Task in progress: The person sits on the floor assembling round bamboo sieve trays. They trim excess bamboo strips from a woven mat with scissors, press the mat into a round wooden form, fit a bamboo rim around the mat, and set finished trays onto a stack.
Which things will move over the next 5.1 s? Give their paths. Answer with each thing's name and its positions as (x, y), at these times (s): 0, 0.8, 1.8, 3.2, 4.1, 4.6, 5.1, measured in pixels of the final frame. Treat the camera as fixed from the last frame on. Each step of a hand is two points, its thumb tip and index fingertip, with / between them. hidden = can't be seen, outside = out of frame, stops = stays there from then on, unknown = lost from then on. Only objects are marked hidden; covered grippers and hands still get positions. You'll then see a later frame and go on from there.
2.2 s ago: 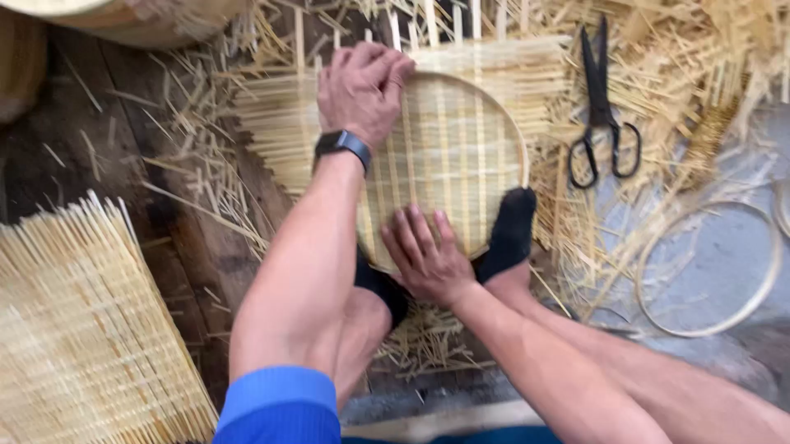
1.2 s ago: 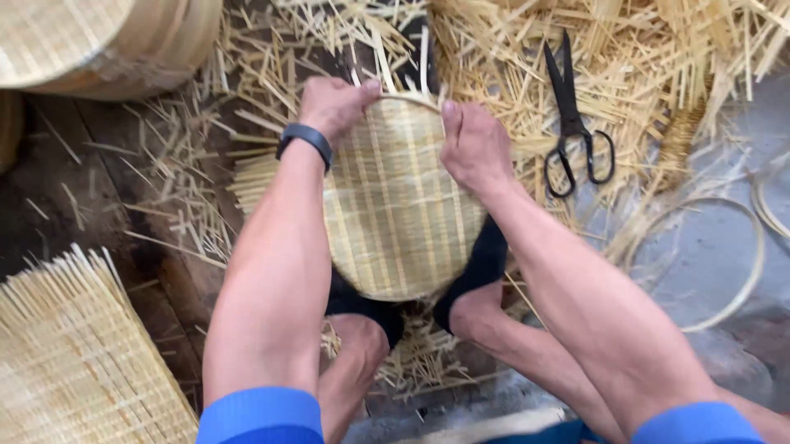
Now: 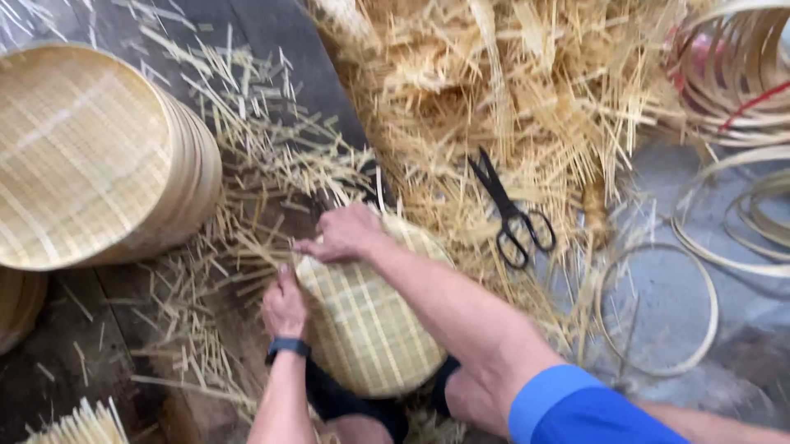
round woven bamboo tray with rim: (373, 311) (364, 285) (388, 283) (365, 289) (365, 283) (353, 263) (359, 263)
dark round wooden form: hidden hidden (393, 283) (367, 292) (363, 284) (353, 263) (358, 262)
black scissors: (509, 212) (509, 212) (509, 212) (509, 212) (493, 216) (509, 281) (451, 230)
left hand: (283, 266)/(289, 282) (312, 321)/(280, 313) (241, 293)/(291, 279) (368, 309)/(312, 284) (404, 279)/(363, 243) (399, 260)/(350, 231) (397, 277)/(363, 233)
right hand: (292, 252)/(330, 250) (598, 346)/(596, 324) (492, 216)/(461, 220) (383, 290)/(374, 242) (498, 256)/(507, 231) (504, 295)/(520, 292) (471, 245)/(483, 247)

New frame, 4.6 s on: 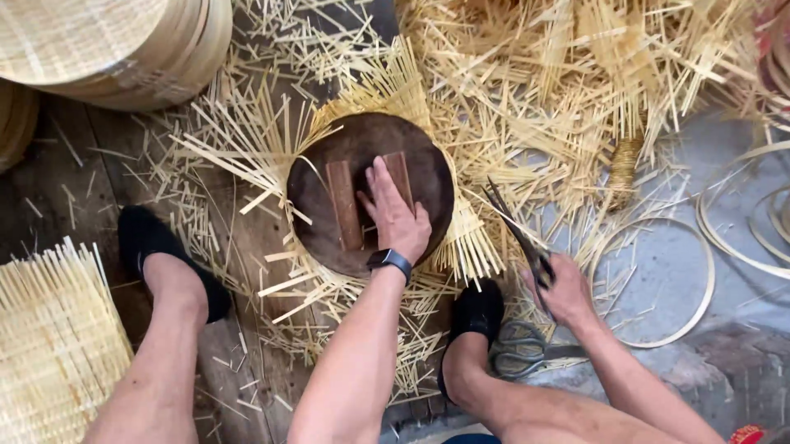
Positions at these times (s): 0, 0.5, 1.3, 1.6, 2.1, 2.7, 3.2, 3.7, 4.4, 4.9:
round woven bamboo tray with rim: (370, 195) (376, 197) (382, 201) (387, 203) (380, 203) (377, 210) (377, 213) (382, 211) (374, 206) (374, 206)
dark round wooden form: (370, 195) (376, 195) (382, 201) (387, 203) (380, 203) (377, 210) (377, 213) (383, 211) (375, 206) (374, 206)
black scissors: (533, 255) (486, 185) (483, 162) (469, 162) (449, 149) (459, 157) (462, 169) (477, 162) (453, 166) (458, 165)
left hand: (420, 203)/(374, 158) (414, 222)/(388, 165) (401, 235)/(402, 180) (404, 236)/(406, 187) (390, 244)/(415, 202) (381, 255)/(402, 225) (413, 193)/(335, 189) (420, 220)/(357, 177) (406, 243)/(379, 176) (390, 250)/(398, 185)
right hand: (522, 268)/(540, 269) (503, 206)/(515, 212) (494, 174)/(514, 172) (485, 173)/(503, 167) (479, 165)/(494, 158) (483, 162)/(501, 163) (497, 169)/(515, 170) (495, 153)/(503, 152) (465, 158)/(484, 162) (474, 151)/(481, 151)

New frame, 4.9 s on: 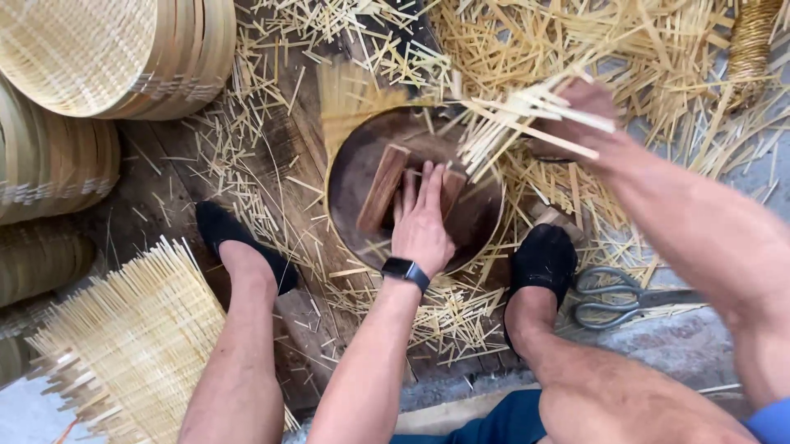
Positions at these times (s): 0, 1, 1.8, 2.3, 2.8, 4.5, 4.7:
round woven bamboo tray with rim: (415, 189) (407, 189) (414, 197) (403, 196) (403, 191) (377, 282) (404, 250)
dark round wooden form: (415, 189) (407, 189) (414, 197) (403, 196) (403, 191) (387, 279) (404, 250)
black scissors: (518, 121) (521, 111) (469, 118) (478, 114) (482, 112) (618, 8) (608, 117)
left hand: (439, 232)/(437, 162) (417, 241)/(448, 202) (420, 250)/(444, 233) (457, 194)/(374, 172) (455, 216)/(389, 159) (364, 31)/outside (371, 134)/(368, 127)
right hand: (536, 100)/(548, 98) (555, 97)/(572, 110) (537, 87)/(549, 94) (528, 93)/(542, 97) (523, 96)/(542, 99) (611, 88)/(631, 72) (594, 141)/(627, 131)

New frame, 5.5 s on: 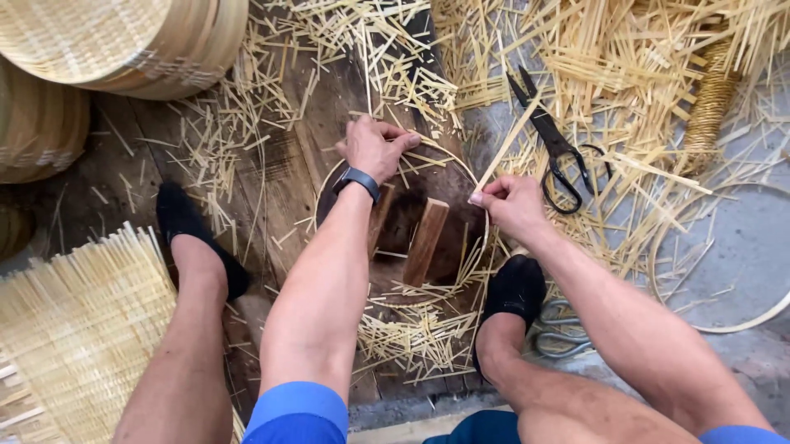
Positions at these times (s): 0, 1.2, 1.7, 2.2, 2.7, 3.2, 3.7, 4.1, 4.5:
round woven bamboo tray with rim: (402, 216) (415, 195) (413, 177) (414, 186) (378, 163) (400, 129) (318, 113) (404, 157) (394, 166)
dark round wooden form: (402, 220) (415, 195) (412, 177) (413, 184) (408, 181) (440, 141) (491, 223) (413, 149) (413, 149)
left hand: (416, 136)/(402, 138) (349, 240)/(349, 240) (400, 253)/(395, 251) (333, 203)/(340, 219) (322, 243)/(289, 197) (348, 185)/(355, 152) (231, 122)/(223, 81) (276, 114)/(299, 133) (462, 198)/(442, 162)
right hand: (478, 194)/(485, 197) (501, 192)/(505, 197) (496, 199)/(501, 203) (443, 194)/(457, 166) (411, 188)/(417, 156) (427, 178)/(422, 144) (523, 252)/(484, 199) (512, 258)/(501, 229) (491, 260)/(486, 252)

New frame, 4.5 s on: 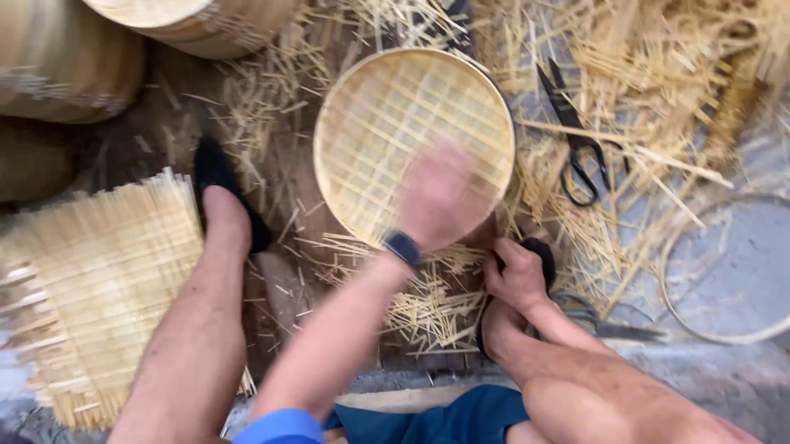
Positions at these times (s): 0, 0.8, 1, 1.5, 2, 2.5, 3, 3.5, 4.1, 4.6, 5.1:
round woven bamboo tray with rim: (413, 148) outside outside outside outside outside outside outside outside hidden hidden
square woven bamboo mat: (105, 296) (105, 296) (105, 296) (105, 296) (86, 290) (85, 301) (92, 264) (320, 190) (453, 147) (433, 136) (439, 140)
left hand: (474, 188)/(459, 151) outside outside outside (205, 257)/(135, 247) (183, 287)/(168, 290) (295, 198)/(294, 168) (408, 160)/(426, 117) (408, 242)/(448, 216) (397, 185)/(354, 158) (404, 184)/(355, 155)
right hand: (491, 255)/(488, 248) (487, 244)/(481, 237) (489, 245)/(483, 238) (489, 245)/(484, 238) (482, 241)/(478, 233) (484, 239)/(479, 232) (496, 250)/(491, 242) (509, 265)/(504, 259) (581, 161)/(562, 156) (525, 161)/(561, 121) (504, 175)/(532, 133)

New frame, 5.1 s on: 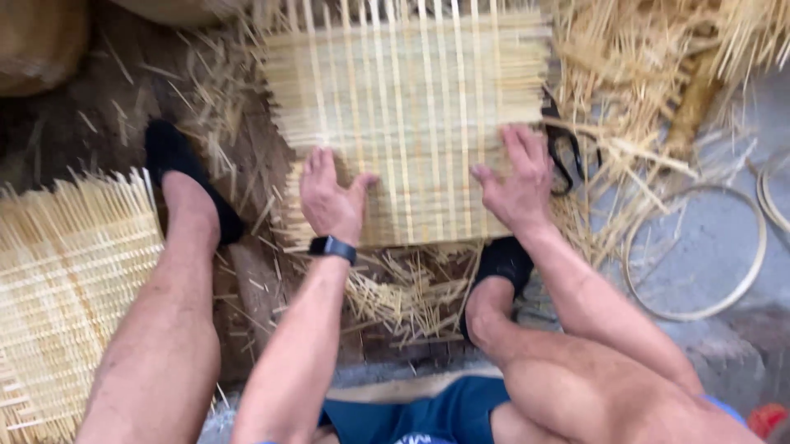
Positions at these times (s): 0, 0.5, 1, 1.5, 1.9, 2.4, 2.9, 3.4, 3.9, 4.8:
square woven bamboo mat: (410, 130) (421, 125) (420, 143) (405, 115) (410, 125) stops
thin bamboo rim hoop: (695, 252) (695, 252) (695, 252) (708, 274) outside (495, 134) (400, 110) (401, 118) (406, 126) (413, 138)
left hand: (376, 175)/(323, 144) (380, 177)/(322, 140) (408, 228)/(422, 169) (421, 239)/(433, 171) (479, 136)/(461, 106) (308, 122)/(343, 119) (253, 115)/(277, 109) (302, 128)/(292, 103) (317, 139)/(306, 136) (320, 143)/(302, 132)
right hand: (477, 168)/(505, 128) (484, 174)/(512, 133) (492, 177)/(521, 139) (630, 302)/(640, 302) (741, 301)/(737, 290) (714, 65)/(695, 103) (535, 92)/(523, 72) (510, 106)/(511, 99) (502, 118)/(510, 111) (498, 145)/(522, 114)

